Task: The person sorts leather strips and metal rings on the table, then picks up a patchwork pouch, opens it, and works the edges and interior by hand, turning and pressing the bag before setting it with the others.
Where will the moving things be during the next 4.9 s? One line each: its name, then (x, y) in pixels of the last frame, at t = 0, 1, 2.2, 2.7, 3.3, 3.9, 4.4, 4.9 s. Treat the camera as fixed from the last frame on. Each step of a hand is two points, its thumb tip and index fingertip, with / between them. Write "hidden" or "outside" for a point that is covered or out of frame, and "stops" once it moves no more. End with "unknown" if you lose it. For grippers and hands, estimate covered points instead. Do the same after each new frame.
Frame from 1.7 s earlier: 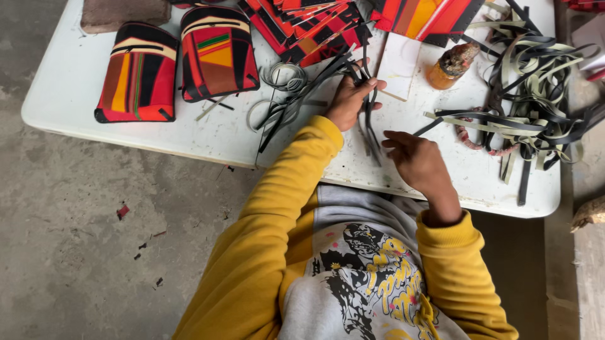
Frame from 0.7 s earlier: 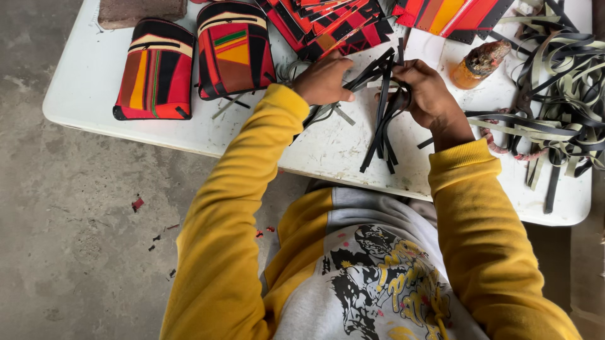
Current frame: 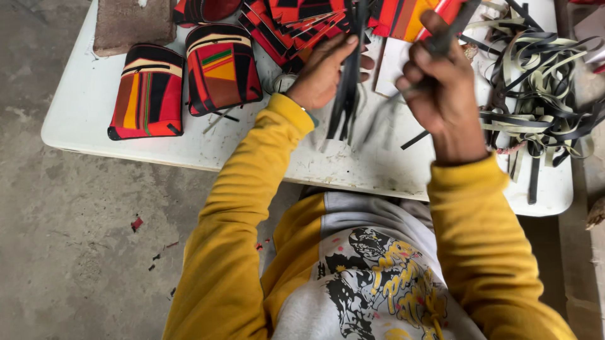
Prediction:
patchwork pouch with yellow triangle: (222, 69) (222, 69) (187, 49) (251, 38) (207, 65) (219, 70) stops
bunch of long black leather strips: (350, 76) (356, 93) (344, 87) stops
bundle of short leather strips: (220, 117) (220, 117) (220, 117) (220, 117) (220, 117) (231, 113) (233, 116) (253, 112)
left hand: (353, 34)/(365, 36) (376, 70)/(353, 62) (164, 57)/(165, 36) (207, 60)/(201, 41) (211, 114)/(216, 97) (240, 117)/(217, 97) (241, 123)/(232, 117) (255, 123)/(253, 122)
right hand: (422, 57)/(427, 19) (403, 116)/(383, 115) (372, 134)/(372, 119) (262, 74)/(276, 60) (338, 107)/(335, 119) (324, 133)/(324, 125) (328, 137)/(326, 128) (333, 139)/(329, 128)

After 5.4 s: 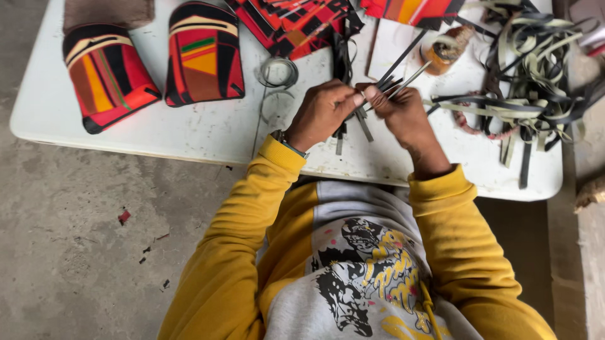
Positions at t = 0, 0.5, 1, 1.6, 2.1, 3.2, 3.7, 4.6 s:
bundle of short leather strips: (378, 93) (471, 106) (444, 119) (449, 72) (458, 110) (425, 122) (228, 95) (272, 76)
coiled grey leather strip: (278, 73) (278, 73) (278, 73) (278, 73) (278, 73) (278, 73) (278, 73) (319, 92)
left hand: (356, 98)/(356, 92) (402, 61)/(399, 50) (422, 138)/(428, 106) (447, 68)/(455, 80) (434, 140)/(428, 152) (422, 137)/(431, 142) (251, 106)/(256, 113) (285, 81)/(294, 77)
right hand: (366, 92)/(361, 93) (468, 88)/(452, 91) (409, 139)/(410, 124) (489, 106)/(452, 95) (475, 66)/(459, 64) (428, 133)/(440, 104) (306, 105)/(302, 83) (336, 77)/(335, 81)

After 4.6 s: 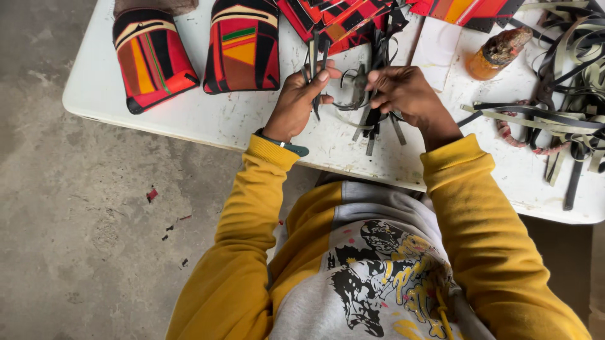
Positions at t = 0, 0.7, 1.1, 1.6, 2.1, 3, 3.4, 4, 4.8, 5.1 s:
bundle of short leather strips: (316, 71) (359, 39) (348, 20) (387, 15) (359, 28) (398, 48) (404, 56) (299, 74) (293, 103) (293, 103)
coiled grey leather strip: (354, 90) (369, 89) (354, 102) (354, 102) (354, 102) (354, 102) (354, 102) (354, 102) (350, 91) (362, 108)
left hand: (321, 76)/(330, 73) (371, 49)/(386, 51) (359, 13)/(373, 15) (399, 21)/(411, 22) (369, 7)/(382, 4) (402, 73)/(419, 53) (399, 100)/(425, 58) (302, 94)/(303, 83) (365, 96)/(356, 69) (361, 93)/(362, 85)
right hand: (373, 75)/(371, 79) (403, 32)/(416, 15) outside (415, 15)/outside (385, 105)/(380, 92) (430, 33)/(425, 45) (433, 36)/(427, 45) (388, 69)/(387, 76) (371, 80)/(369, 81) (446, 68)/(399, 72)

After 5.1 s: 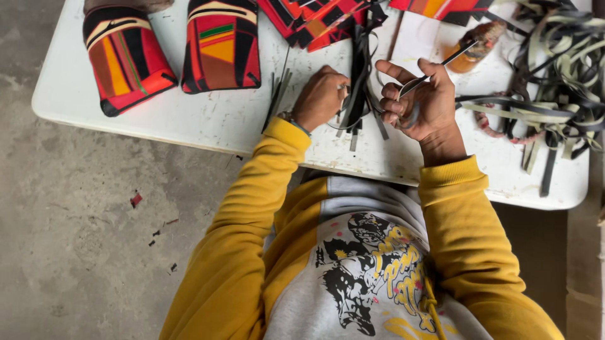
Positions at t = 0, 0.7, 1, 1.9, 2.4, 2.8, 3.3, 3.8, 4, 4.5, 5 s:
coiled grey leather strip: (344, 104) (333, 99) (329, 97) (329, 97) (329, 97) (329, 97) (329, 97) (329, 97) (329, 97) (330, 95) (342, 86)
left hand: (343, 89)/(344, 81) (418, 79)/(407, 80) (316, 47)/(320, 47) (269, 97)/(268, 94) (269, 94)/(270, 90) (295, 83)/(287, 81) (369, 90)/(369, 81) (386, 130)/(380, 107) (359, 136)/(350, 120) (312, 80)/(313, 80) (367, 113)/(354, 73)
right hand: (425, 62)/(379, 67) (382, 104)/(380, 114) (395, 127)/(388, 128) (403, 133)/(396, 135) (401, 132)/(395, 132) (432, 105)/(387, 101) (377, 110)/(374, 81) (380, 101)/(394, 83) (384, 104)/(395, 91) (377, 41)/(379, 47) (355, 79)/(369, 47)

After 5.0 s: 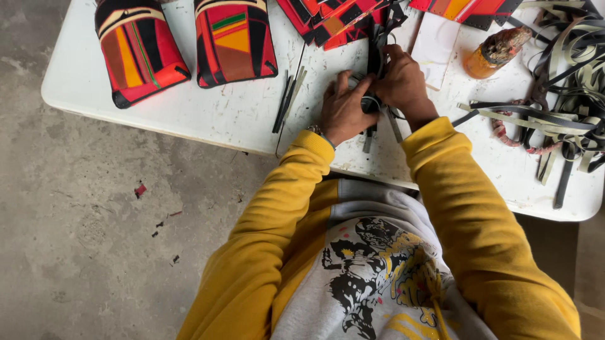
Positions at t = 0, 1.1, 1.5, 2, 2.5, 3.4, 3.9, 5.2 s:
bunch of long black leather strips: (375, 66) (375, 66) (382, 82) (385, 82) (385, 73) (405, 84) stops
coiled grey leather strip: (357, 87) (360, 87) (367, 95) (367, 102) (360, 98) (355, 97) stops
left hand: (380, 115)/(369, 74) (346, 66)/(339, 55) (391, 59)/(375, 56) (389, 56)/(384, 60) (388, 40)/(378, 45) (371, 75)/(386, 49) (366, 54)/(375, 45) (527, 40)/(541, 10)
right hand: (369, 80)/(386, 48) (389, 81)/(397, 43) (391, 85)/(409, 50) (436, 50)/(447, 25) (420, 55)/(433, 36) (445, 99)/(444, 82) (476, 111)/(489, 94) (518, 113)/(555, 68)

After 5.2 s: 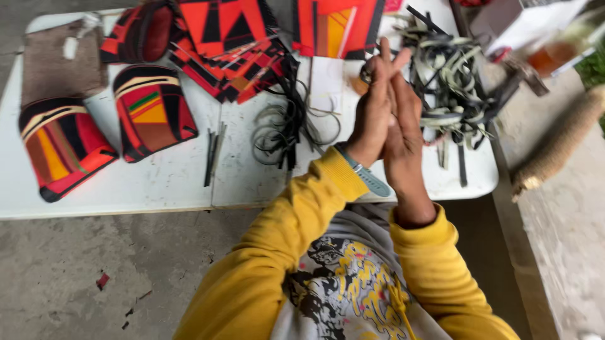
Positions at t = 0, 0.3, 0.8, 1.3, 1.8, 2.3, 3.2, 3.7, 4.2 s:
flat patchwork panel with zipper: hidden hidden hidden hidden hidden outside outside outside (505, 31)
left hand: (375, 63)/(383, 39) (356, 81)/(360, 54) (369, 94)/(371, 60) (388, 121)/(384, 82) outside outside (357, 12)/outside unknown
right hand: (387, 118)/(399, 79) (368, 101)/(385, 63) (376, 98)/(401, 62) (388, 92)/(410, 57) (412, 78)/(415, 82) outside outside unknown

